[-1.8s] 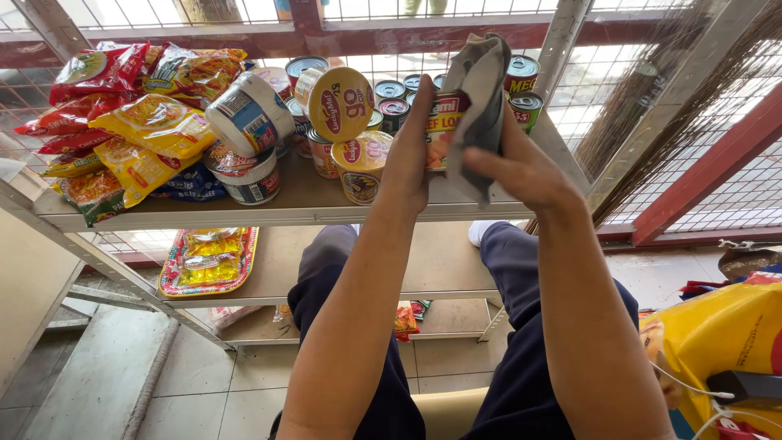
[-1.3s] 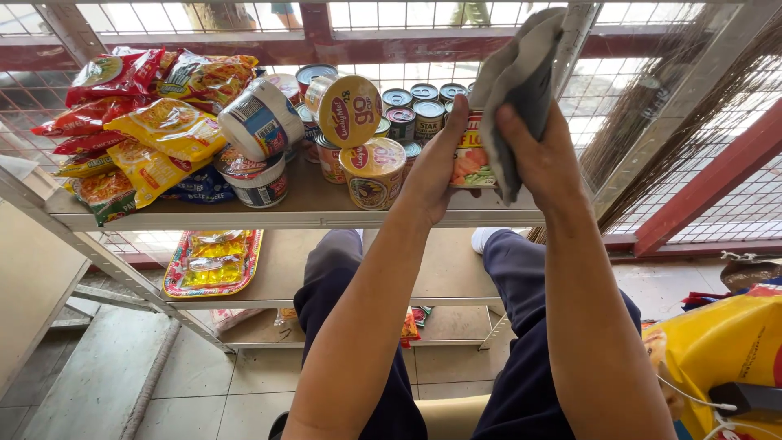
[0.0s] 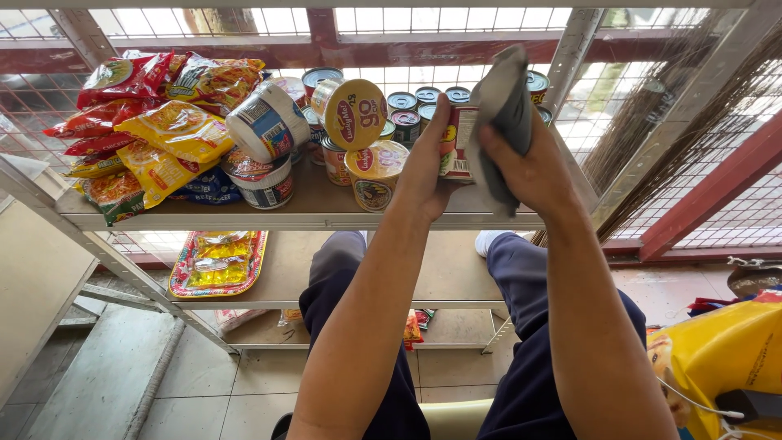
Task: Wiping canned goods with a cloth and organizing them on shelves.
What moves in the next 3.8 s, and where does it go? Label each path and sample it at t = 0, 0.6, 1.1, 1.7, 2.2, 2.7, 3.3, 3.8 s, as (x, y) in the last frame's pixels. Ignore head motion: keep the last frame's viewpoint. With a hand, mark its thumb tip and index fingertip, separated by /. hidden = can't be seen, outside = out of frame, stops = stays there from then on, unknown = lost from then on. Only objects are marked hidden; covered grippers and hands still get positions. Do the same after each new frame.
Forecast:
red beef loaf can: (458, 144) (459, 144) (451, 163) (454, 170) (456, 171) (469, 169) (454, 172) hidden
grey cloth: (502, 120) (496, 134) (489, 125) (494, 127) (504, 108) (526, 92) (493, 123) (479, 130)
left hand: (438, 94)/(472, 118) (457, 88)/(463, 112) (460, 97)/(451, 118) (460, 102)/(466, 124) (461, 108)/(461, 126) (476, 114)/(479, 132) (458, 103)/(466, 119) (444, 123)/(451, 135)
right hand: (466, 126)/(485, 120) (465, 171)/(496, 100) (447, 147)/(476, 83) (446, 180)/(482, 94) (453, 146)/(470, 112) (480, 112)/(502, 94) (449, 159)/(484, 94) (440, 176)/(482, 88)

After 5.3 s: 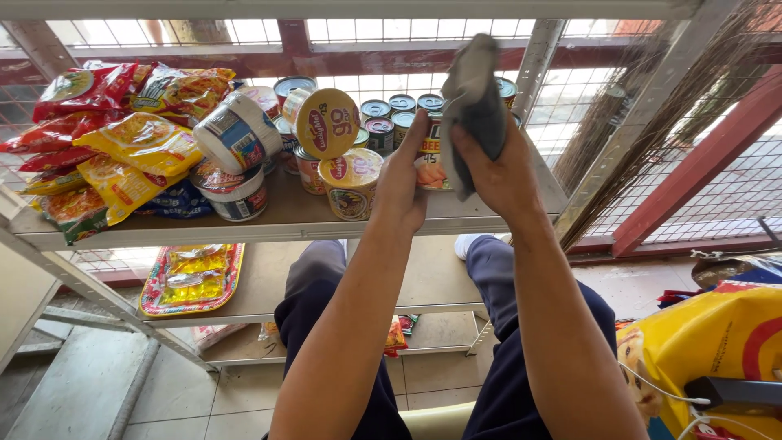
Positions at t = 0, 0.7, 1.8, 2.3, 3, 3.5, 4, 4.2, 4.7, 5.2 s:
red beef loaf can: (433, 156) (432, 140) (404, 138) (392, 148) (397, 136) (407, 158) (423, 152) (416, 151) (410, 147) (408, 141)
grey cloth: (474, 108) (470, 115) (434, 111) (425, 122) (426, 110) (434, 114) (464, 112) (451, 115) (444, 127) (440, 125)
left hand: (419, 114)/(432, 127) (450, 130)/(437, 127) (420, 122)/(422, 121) (412, 125)/(408, 120) (407, 124)/(418, 117) (388, 107)/(407, 112) (394, 112)/(423, 121) (395, 113)/(424, 119) (378, 107)/(408, 115) (377, 100)/(411, 110)
right hand: (445, 125)/(462, 121) (420, 160)/(453, 125) unknown

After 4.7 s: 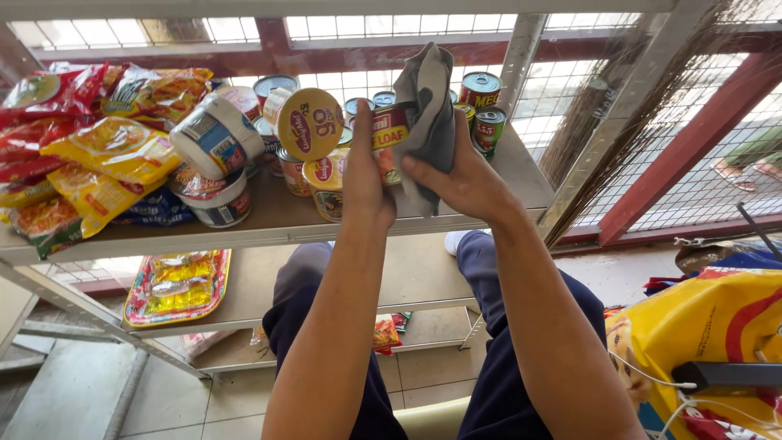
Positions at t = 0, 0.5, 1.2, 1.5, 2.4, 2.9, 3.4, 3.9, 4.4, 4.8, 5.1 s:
red beef loaf can: (392, 143) (389, 136) (404, 126) (422, 121) outside (462, 25) (489, 45) (395, 34) (426, 46) (455, 57) (438, 66)
grey cloth: (426, 122) (422, 120) (468, 82) (480, 75) outside outside outside (455, 49) (529, 19) outside (504, 37)
left hand: (358, 102)/(390, 110) (356, 95)/(393, 105) (374, 106)/(388, 93) (401, 108)/(393, 84) (549, 43)/outside (503, 108)/outside (508, 136)/(445, 3) (438, 99)/(414, 31) (477, 133)/(400, 29) (488, 136)/(448, 42) (434, 100)/(420, 57)
right hand: (395, 155)/(424, 115) (429, 160)/(433, 96) (443, 107)/(445, 105) (458, 99)/(446, 118) outside (546, 56)/(494, 30) (536, 71)/(529, 29) (473, 97)/(458, 53) (492, 88)/(482, 67) (506, 60)/(495, 36) (463, 87)/(461, 73)

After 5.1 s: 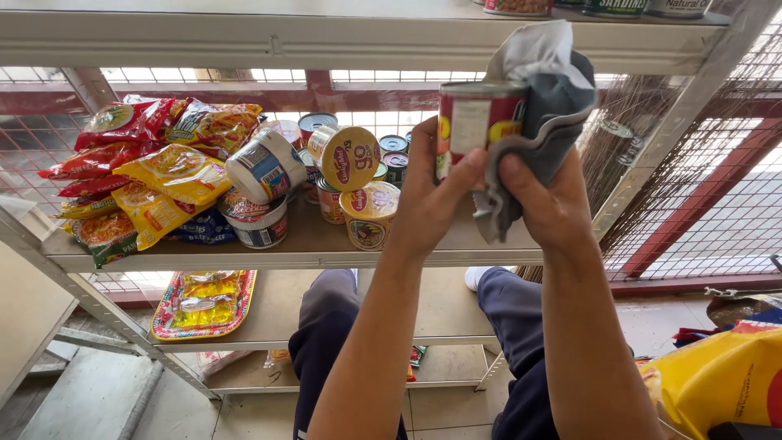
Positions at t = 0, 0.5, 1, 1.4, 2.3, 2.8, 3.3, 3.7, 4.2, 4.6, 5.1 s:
red beef loaf can: (479, 130) (488, 151) (463, 170) (453, 174) (469, 174) (463, 169) (455, 178) (468, 186) (457, 183) stops
grey cloth: (540, 110) (572, 103) (520, 127) (495, 143) (534, 111) (523, 117) (513, 118) (531, 117) (505, 131) (524, 117) (514, 116)
left hand: (476, 159)/(461, 120) (451, 138)/(478, 128) (444, 139)/(472, 145) (451, 142)/(458, 144) (450, 153)/(466, 142) (430, 138)/(469, 139) (444, 150)/(458, 146) (438, 148)/(465, 158) (422, 145)/(459, 158) (422, 139)/(458, 144) (461, 146)/(461, 139)
right hand: (503, 149)/(501, 137) (506, 138)/(525, 116) (474, 161)/(501, 137) (470, 216)/(490, 118) (482, 153)/(501, 128) (466, 184)/(490, 125) (476, 179)/(489, 129) (472, 164)/(493, 137) (467, 197)/(490, 130) (471, 153)/(496, 132) (494, 150)/(480, 138)

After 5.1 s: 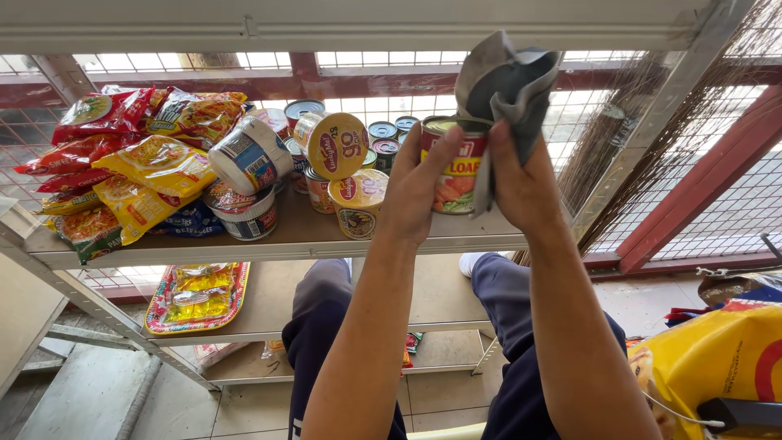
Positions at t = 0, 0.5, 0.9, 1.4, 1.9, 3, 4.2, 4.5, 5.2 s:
red beef loaf can: (455, 166) (449, 168) (462, 175) (463, 179) (451, 70) outside outside stops
grey cloth: (507, 98) (502, 104) (527, 93) (529, 90) (447, 182) (418, 217) (475, 190) (541, 144) (582, 146)
left hand: (452, 130)/(454, 123) (422, 124)/(453, 129) (445, 141)/(462, 146) (438, 136)/(462, 144) (500, 33)/outside outside outside (489, 144)/(471, 128) (468, 168)/(469, 145)
right hand: (487, 134)/(473, 122) (457, 159)/(469, 142) (501, 121)/(490, 125) (506, 124)/(496, 116) (434, 179)/(448, 181) (440, 229)/(423, 213) (470, 202)/(474, 194) (537, 123)/(538, 132) (590, 129)/(579, 137)

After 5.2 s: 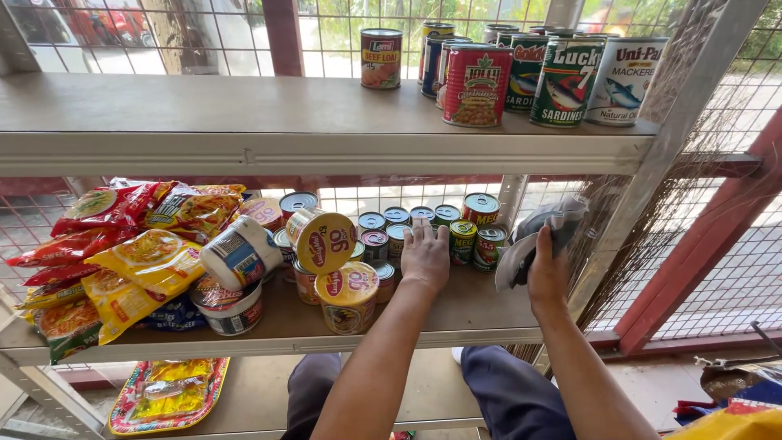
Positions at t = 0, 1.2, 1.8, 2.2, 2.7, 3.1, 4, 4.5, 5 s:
grey cloth: (538, 242) (477, 252) (479, 241) (468, 237) (464, 241) (484, 229) (474, 228) (457, 240) (451, 240)
green Lucky 7 sardine can: hidden (442, 235) (441, 237) (443, 250) (434, 252) (444, 260) (439, 267) (425, 259) (417, 254)
left hand: (439, 257)/(439, 235) (441, 189)/(435, 195) (458, 200)/(442, 185) (438, 221)/(441, 198) (434, 238)/(426, 214) (447, 256)/(435, 213) (429, 253)/(431, 215) (425, 249)/(423, 216) (420, 249)/(408, 219)
right hand: (542, 229)/(536, 233) (460, 228)/(462, 258) (468, 231)/(460, 240) (433, 249)/(445, 237) (440, 240)/(445, 246) (482, 215)/(463, 236) (470, 226)/(454, 248) (423, 263)/(431, 256) (410, 265)/(428, 241)

